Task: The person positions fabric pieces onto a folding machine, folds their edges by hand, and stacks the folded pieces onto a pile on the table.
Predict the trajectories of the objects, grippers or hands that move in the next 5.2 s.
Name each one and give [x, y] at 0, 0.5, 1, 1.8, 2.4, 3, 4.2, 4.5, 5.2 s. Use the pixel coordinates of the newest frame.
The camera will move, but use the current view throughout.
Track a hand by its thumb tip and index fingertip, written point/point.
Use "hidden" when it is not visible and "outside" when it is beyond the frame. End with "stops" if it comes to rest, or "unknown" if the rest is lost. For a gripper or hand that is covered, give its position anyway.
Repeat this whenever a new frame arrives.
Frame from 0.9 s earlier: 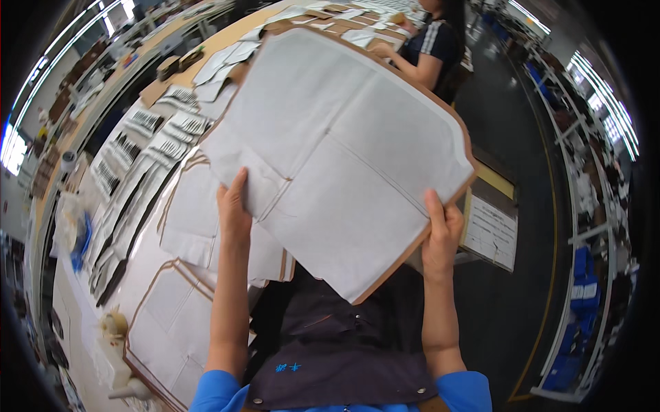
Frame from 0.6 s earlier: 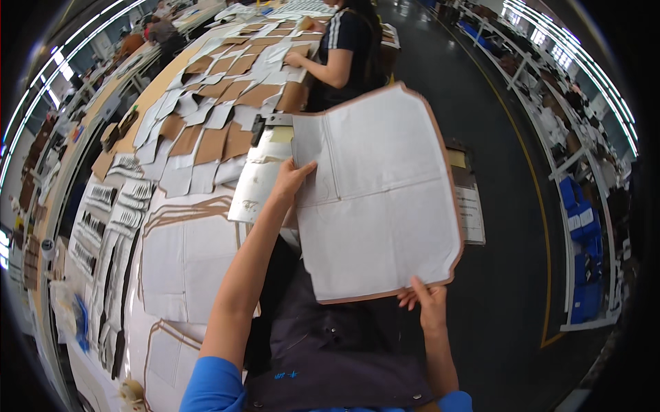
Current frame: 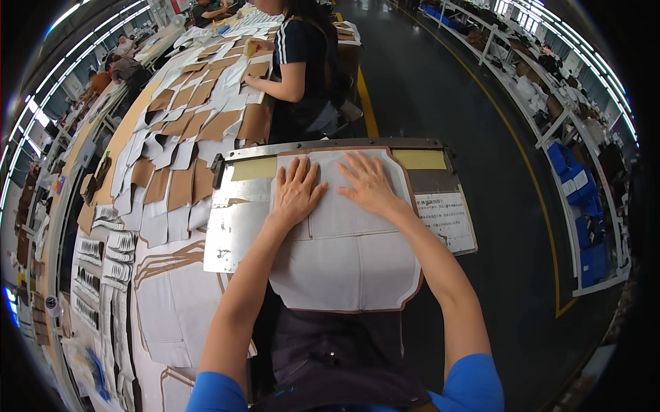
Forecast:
white fabric panel with brown edging: [345, 231] [344, 229] [342, 230] [343, 231] [344, 230] [343, 231] [316, 235] [317, 236] [327, 239]
left hand: [323, 185]/[313, 163] [318, 173]/[310, 155] [313, 172]/[306, 156] [315, 173]/[304, 155] [314, 176]/[309, 162] [310, 177]/[308, 163] [288, 201]/[284, 186] [288, 198]/[288, 178] [297, 205]/[306, 183]
right hand: [341, 188]/[343, 164] [338, 177]/[336, 158] [320, 177]/[330, 154] [355, 177]/[356, 158] [357, 178]/[361, 161] [356, 178]/[361, 164] [293, 184]/[288, 180] [313, 189]/[306, 185] [328, 193]/[318, 185]

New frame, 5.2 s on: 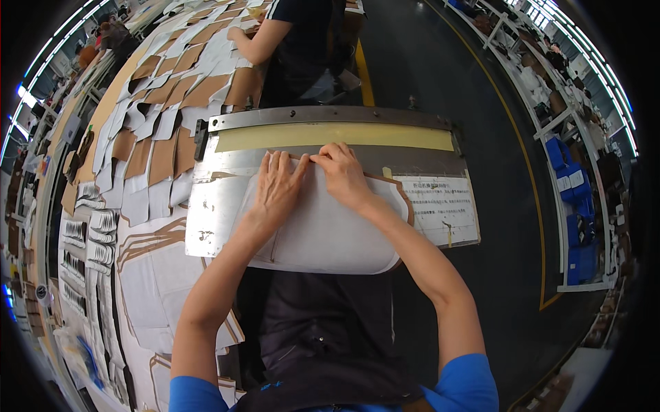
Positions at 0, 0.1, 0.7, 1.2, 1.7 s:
white fabric panel with brown edging: [323, 218] [322, 217] [326, 217] [338, 241] [370, 178]
left hand: [290, 180]/[302, 156] [291, 180]/[302, 156] [303, 180]/[313, 158] [316, 196]/[311, 180] [329, 263]/[333, 237]
right hand: [326, 167]/[315, 159] [325, 168]/[312, 159] [441, 256]/[442, 250] [428, 257]/[430, 250] [318, 123]/[307, 123]

